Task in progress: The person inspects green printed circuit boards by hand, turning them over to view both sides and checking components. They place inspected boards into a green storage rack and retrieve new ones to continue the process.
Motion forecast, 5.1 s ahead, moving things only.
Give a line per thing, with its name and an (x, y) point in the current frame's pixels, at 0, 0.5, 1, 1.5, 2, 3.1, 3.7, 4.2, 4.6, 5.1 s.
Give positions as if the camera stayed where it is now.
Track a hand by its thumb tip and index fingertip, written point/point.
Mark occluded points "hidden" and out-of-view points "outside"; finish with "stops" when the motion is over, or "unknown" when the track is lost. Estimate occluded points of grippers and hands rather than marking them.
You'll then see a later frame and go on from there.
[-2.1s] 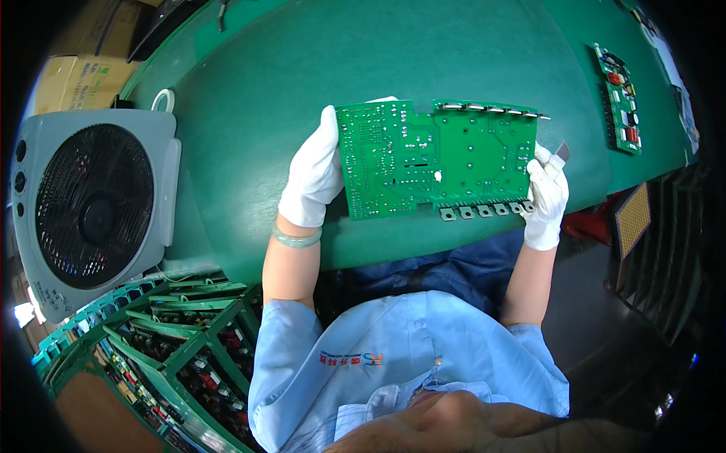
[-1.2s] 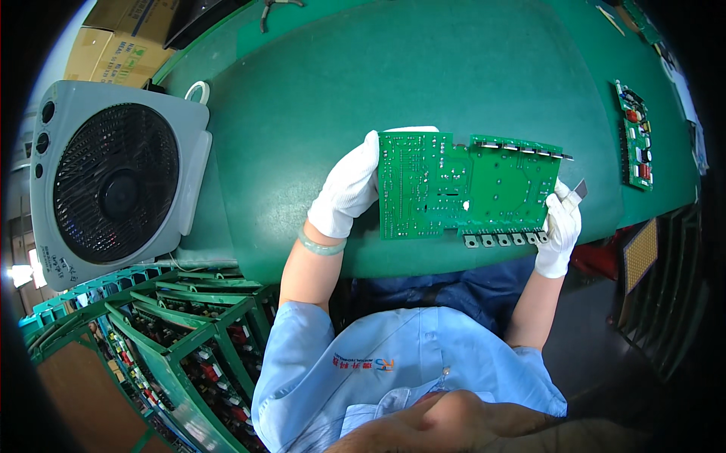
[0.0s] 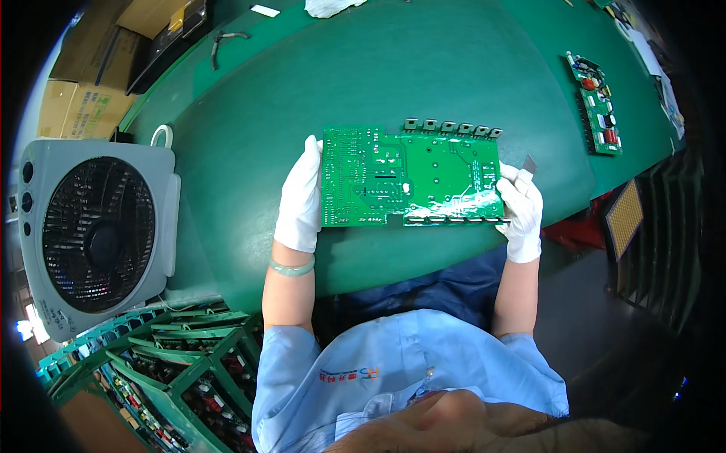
green circuit board with red capacitors: (411, 177) (410, 175) (414, 171) (414, 172) (416, 177) (383, 173) (379, 165) (378, 157) (382, 163) outside
green circuit board with red capacitors: (594, 102) (594, 102) (594, 102) (594, 102) (594, 102) (576, 119) (464, 163) (456, 166) (480, 159) (468, 188)
left hand: (310, 139)/(345, 140) (311, 150)/(335, 135) (322, 166)/(322, 141) (331, 171)/(332, 176) (325, 173)/(339, 183) (335, 170)/(326, 151) (398, 182)/(363, 145) (387, 183)/(343, 154) (390, 151)/(370, 145) outside/(451, 449)
right hand: (499, 183)/(493, 162) (497, 184)/(491, 165) (493, 189)/(494, 175) (503, 196)/(498, 180) (494, 175)/(498, 148) (588, 104)/(580, 98) (466, 148)/(447, 131) (449, 172)/(425, 169) (482, 139)/(462, 140) (481, 163)/(455, 168)

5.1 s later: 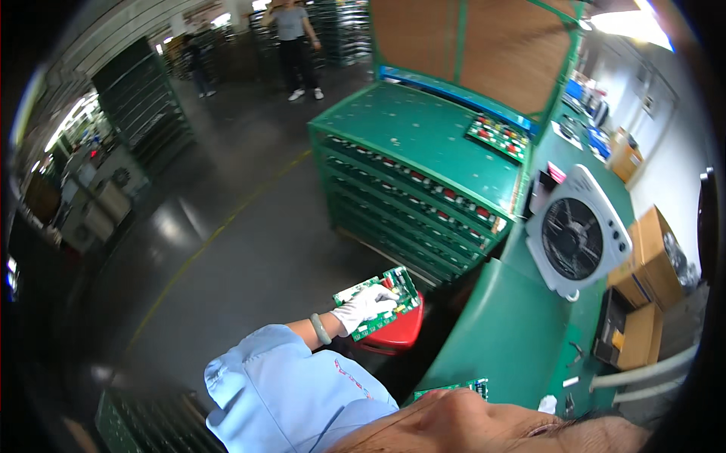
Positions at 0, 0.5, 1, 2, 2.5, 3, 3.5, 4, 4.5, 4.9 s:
green circuit board with red capacitors: (377, 302) (269, 251) (230, 195) (383, 107) (420, 115) (428, 115) stops
green circuit board with red capacitors: (456, 390) (390, 287) (338, 197) (432, 124) (454, 127) stops
small flat metal blade: hidden hidden hidden hidden (450, 115) (453, 113) (455, 113) (456, 115) (457, 136) hidden
left hand: (396, 304)/(398, 300) (266, 240)/(267, 237) (228, 187)/(229, 187) (385, 99)/(385, 96) (425, 106)/(425, 105) (432, 106)/(433, 103) stops
right hand: (461, 400)/(467, 390) (393, 290)/(397, 281) (351, 194)/(354, 185) (438, 119)/(439, 112) (455, 117)/(458, 113) (458, 116)/(461, 112) (461, 116)/(465, 112) (460, 118)/(464, 115) (460, 140)/(464, 132) (477, 197)/(485, 196)

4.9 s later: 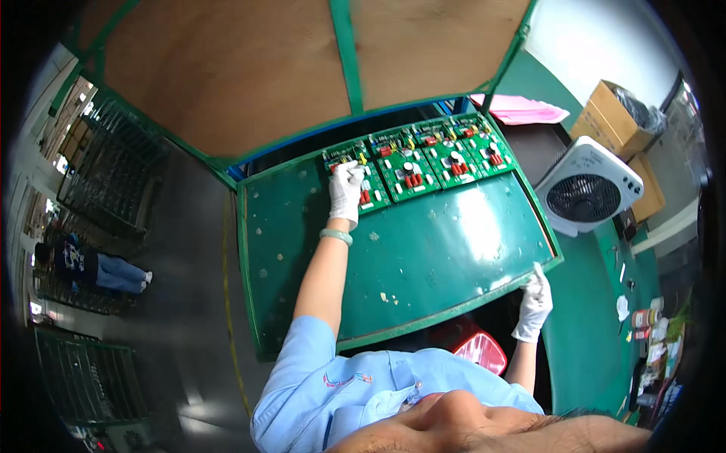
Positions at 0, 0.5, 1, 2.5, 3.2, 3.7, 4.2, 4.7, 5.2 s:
green circuit board with red capacitors: (356, 178) (380, 114) stops
left hand: (361, 172)/(356, 164) (303, 258)/(304, 246) (232, 378)/(235, 370) (328, 452)/(333, 452) (283, 430)/(282, 430) (168, 366)/(165, 364) (131, 314)/(127, 313) (119, 278)/(111, 283) (118, 277)/(120, 281)
right hand: (534, 280)/(537, 268) (526, 330)/(528, 337) (480, 339)/(478, 339) (338, 369)/(339, 364) (304, 355)/(309, 350) (273, 338)/(277, 336) (263, 328)/(269, 328) (260, 306)/(265, 307) (209, 252)/(210, 252)

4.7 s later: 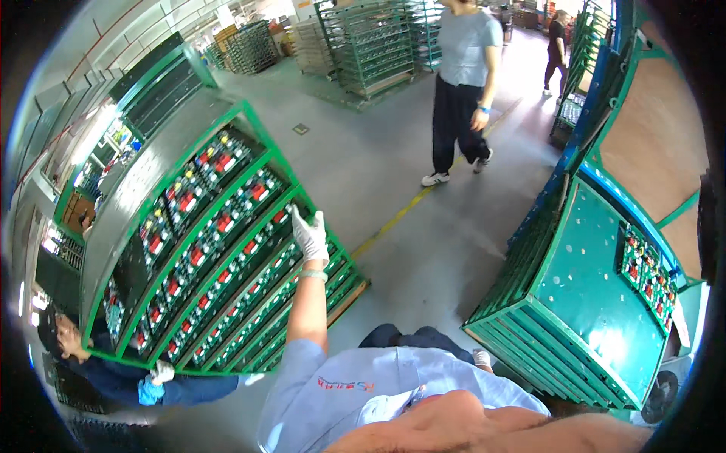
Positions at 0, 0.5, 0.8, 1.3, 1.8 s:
green wheeled rack full of circuit boards: (216, 260) (216, 250) (210, 242) (199, 232) (197, 251)
left hand: (320, 213)/(293, 206) (303, 196)/(297, 201) (285, 208)/(288, 212) (284, 216)/(290, 221) (288, 218)/(289, 223)
right hand: (471, 355)/(471, 356) (453, 260)/(450, 258) (417, 119)/(417, 114) (381, 154)/(378, 152) (425, 253)/(426, 254)

